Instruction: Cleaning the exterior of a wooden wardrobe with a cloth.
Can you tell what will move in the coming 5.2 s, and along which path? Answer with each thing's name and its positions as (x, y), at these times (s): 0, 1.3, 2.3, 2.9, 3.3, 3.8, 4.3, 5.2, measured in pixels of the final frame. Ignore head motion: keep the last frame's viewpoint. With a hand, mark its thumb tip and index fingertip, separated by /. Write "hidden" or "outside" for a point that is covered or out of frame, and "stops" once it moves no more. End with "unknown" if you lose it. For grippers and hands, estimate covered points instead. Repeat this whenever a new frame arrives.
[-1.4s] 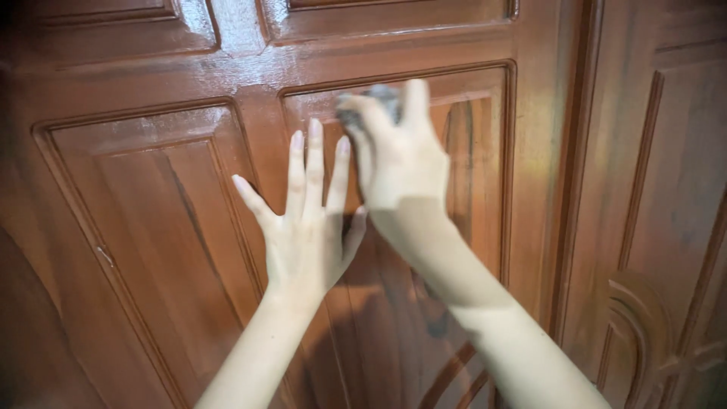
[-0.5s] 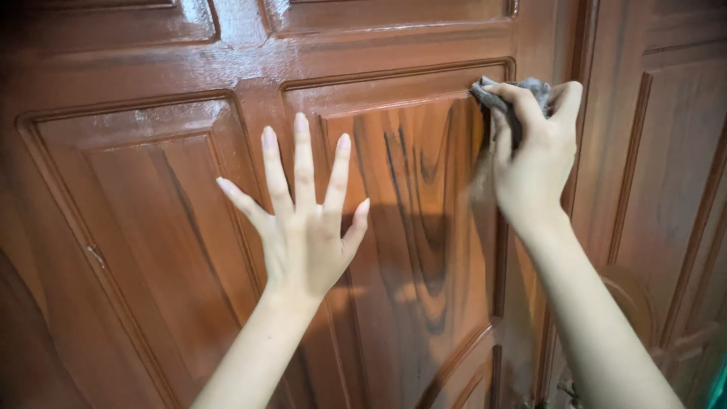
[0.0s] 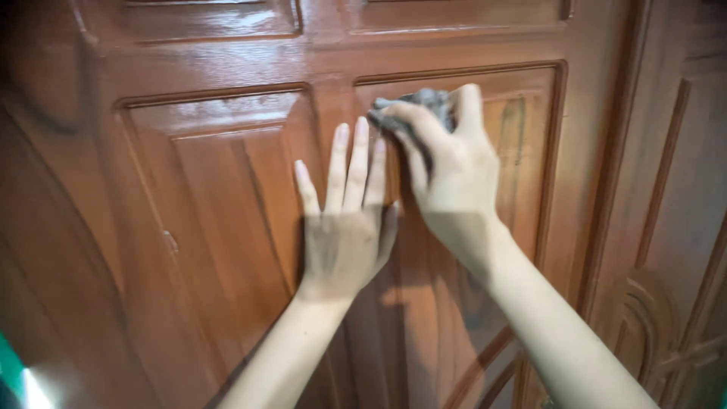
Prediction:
gray cleaning cloth: (415, 110) (430, 152) (456, 231) (455, 231) (476, 240) (501, 153) (546, 142) (554, 218)
left hand: (401, 202)/(375, 140) (392, 190)/(385, 133) (397, 201)/(404, 158) (404, 210)/(407, 163) (410, 212)/(408, 162) (444, 204)/(448, 145) (494, 183)/(503, 126) (507, 194)/(521, 140)
right hand: (405, 128)/(396, 108) (425, 177)/(412, 150) (454, 246)/(439, 224) (460, 240)/(439, 223) (475, 251)/(462, 232) (497, 174)/(484, 150) (533, 161)/(529, 135) (544, 224)/(542, 203)

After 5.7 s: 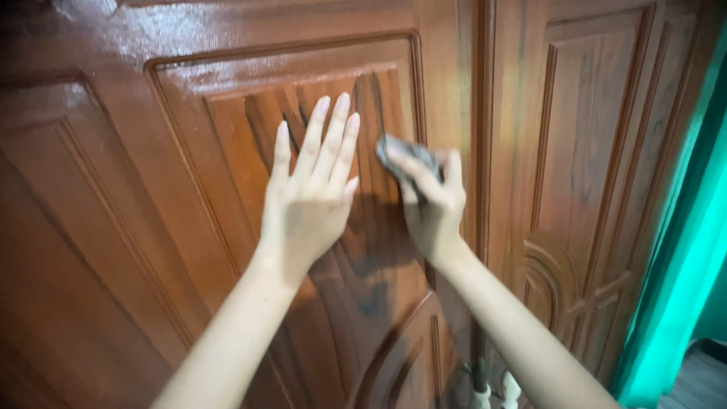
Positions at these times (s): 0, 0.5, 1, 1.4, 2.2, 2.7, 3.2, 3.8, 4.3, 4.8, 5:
gray cleaning cloth: (409, 159) (430, 196) (409, 204) (359, 277) (330, 190) (314, 323) (298, 306) (314, 318) (340, 271) (353, 261) (360, 276)
left hand: (354, 181)/(348, 116) (332, 215)/(331, 160) (313, 248)/(314, 194) (293, 246)/(302, 192) (297, 270)/(287, 209) (251, 254)/(252, 206) (207, 262)/(206, 216) (232, 276)/(231, 227) (245, 286)/(242, 231) (241, 281)/(248, 234) (237, 282)/(247, 235)
right hand: (404, 172)/(396, 153) (422, 210)/(419, 190) (396, 218)/(390, 201) (358, 283)/(346, 268) (330, 209)/(315, 188) (314, 330)/(301, 317) (297, 318)/(285, 303) (311, 324)/(305, 308) (339, 280)/(333, 264) (348, 266)/(347, 252) (355, 280)/(357, 267)

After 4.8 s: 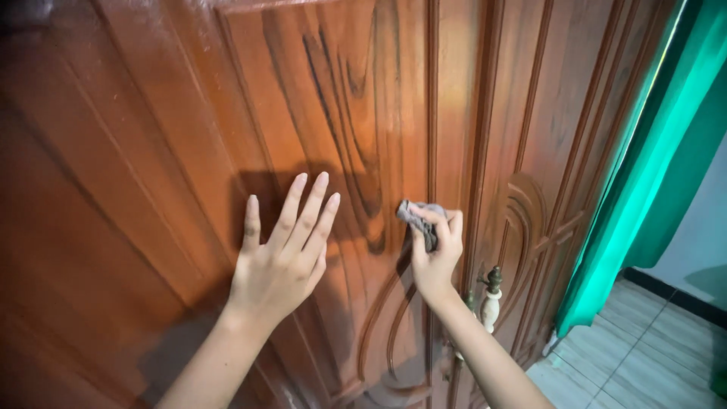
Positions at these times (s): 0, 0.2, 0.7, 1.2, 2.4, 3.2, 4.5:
gray cleaning cloth: (421, 219) (424, 234) (401, 263) (383, 268) (370, 103) outside (434, 25)
left hand: (322, 242)/(331, 194) (318, 242)/(330, 195) (315, 243)/(328, 195) (301, 246)/(321, 197) (295, 166)/(264, 75) (321, 125)/(323, 51) (394, 129)/(387, 29)
right hand: (415, 224)/(417, 210) (418, 238)/(422, 226) (396, 264)/(400, 255) (374, 277)/(374, 263) (358, 117)/(357, 82) outside (425, 58)/(423, 8)

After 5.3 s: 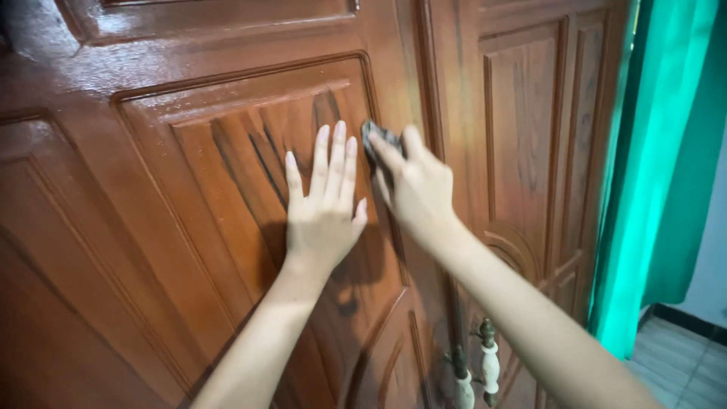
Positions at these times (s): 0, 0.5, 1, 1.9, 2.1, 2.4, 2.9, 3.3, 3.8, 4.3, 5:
gray cleaning cloth: (383, 144) (402, 241) (428, 209) (271, 127) (276, 169) (227, 91) (219, 102) (235, 128) (233, 137) (222, 138) (256, 203)
left hand: (363, 201)/(349, 138) (351, 219)/(344, 161) (295, 212)/(279, 156) (254, 191)/(207, 119) (240, 183)/(172, 117) (227, 188)/(173, 120) (221, 185)/(171, 112) (230, 194)/(171, 119) (238, 212)/(192, 138) (228, 202)/(168, 134) (209, 194)/(152, 136)
right hand: (379, 172)/(371, 136) (402, 259)/(392, 232) (413, 217)/(414, 197) (268, 141)/(249, 117) (270, 183)/(250, 158) (222, 113)/(204, 81) (213, 121)/(198, 94) (222, 139)/(206, 111) (223, 144)/(200, 114) (218, 146)/(186, 124) (252, 211)/(229, 198)

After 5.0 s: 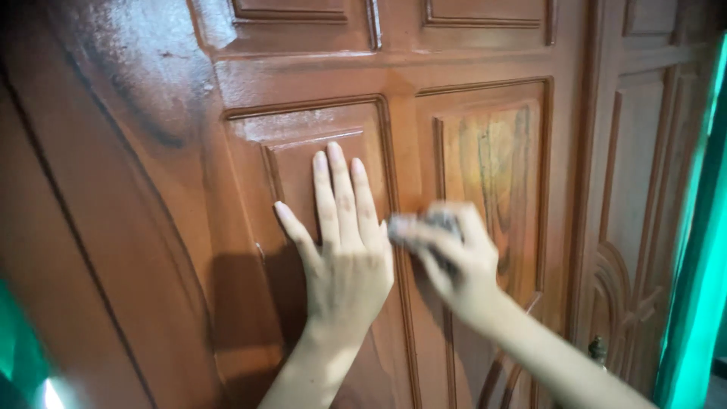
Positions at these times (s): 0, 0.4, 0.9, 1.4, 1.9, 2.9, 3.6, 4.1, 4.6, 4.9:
gray cleaning cloth: (426, 232) (432, 194) (432, 145) (425, 117) (460, 85) (499, 100) (494, 194) (499, 172) (504, 239) (517, 122)
left hand: (382, 221)/(350, 163) (383, 224)/(372, 165) (409, 238)/(399, 177) (412, 242)/(398, 183) (391, 254)/(377, 191) (399, 204)/(387, 129) (439, 180)/(425, 111) (447, 173)/(435, 104) (444, 164)/(430, 110) (445, 165)/(430, 105)
right hand: (414, 240)/(405, 226) (420, 199)/(414, 182) (419, 146)/(416, 123) (409, 123)/(407, 97) (438, 90)/(438, 62) (476, 105)/(479, 80) (481, 191)/(481, 172) (486, 175)/(485, 156) (491, 238)/(491, 222) (496, 122)/(500, 101)

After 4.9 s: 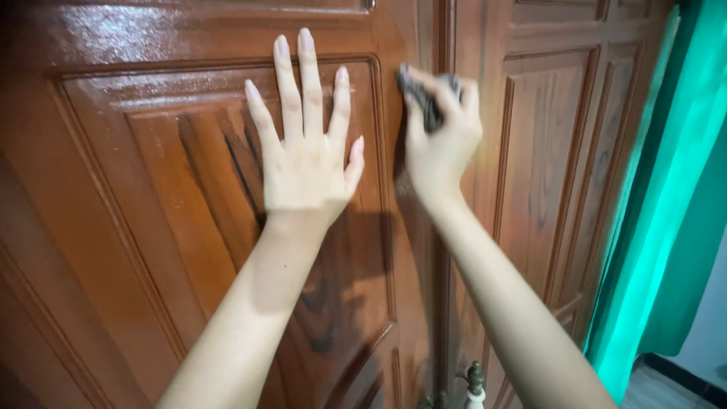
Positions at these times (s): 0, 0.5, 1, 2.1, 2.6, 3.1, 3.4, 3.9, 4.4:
gray cleaning cloth: (431, 95) (429, 142) (444, 40) (414, 230) (410, 249) (412, 367) (423, 322) (429, 344) (414, 93)
left hand: (359, 138)/(339, 71) (361, 140)/(340, 67) (364, 150)/(344, 85) (342, 249)/(333, 195) (364, 313)/(360, 268) (362, 314)/(360, 267) (364, 309)/(361, 264) (376, 319)/(367, 265) (368, 318)/(365, 272)
right hand: (412, 95)/(411, 71) (411, 134)/(418, 110) (429, 49)/(435, 27) (400, 237)/(401, 219) (396, 248)/(396, 233) (400, 364)/(402, 351) (414, 319)/(418, 308) (420, 336)/(425, 326) (413, 103)/(408, 77)

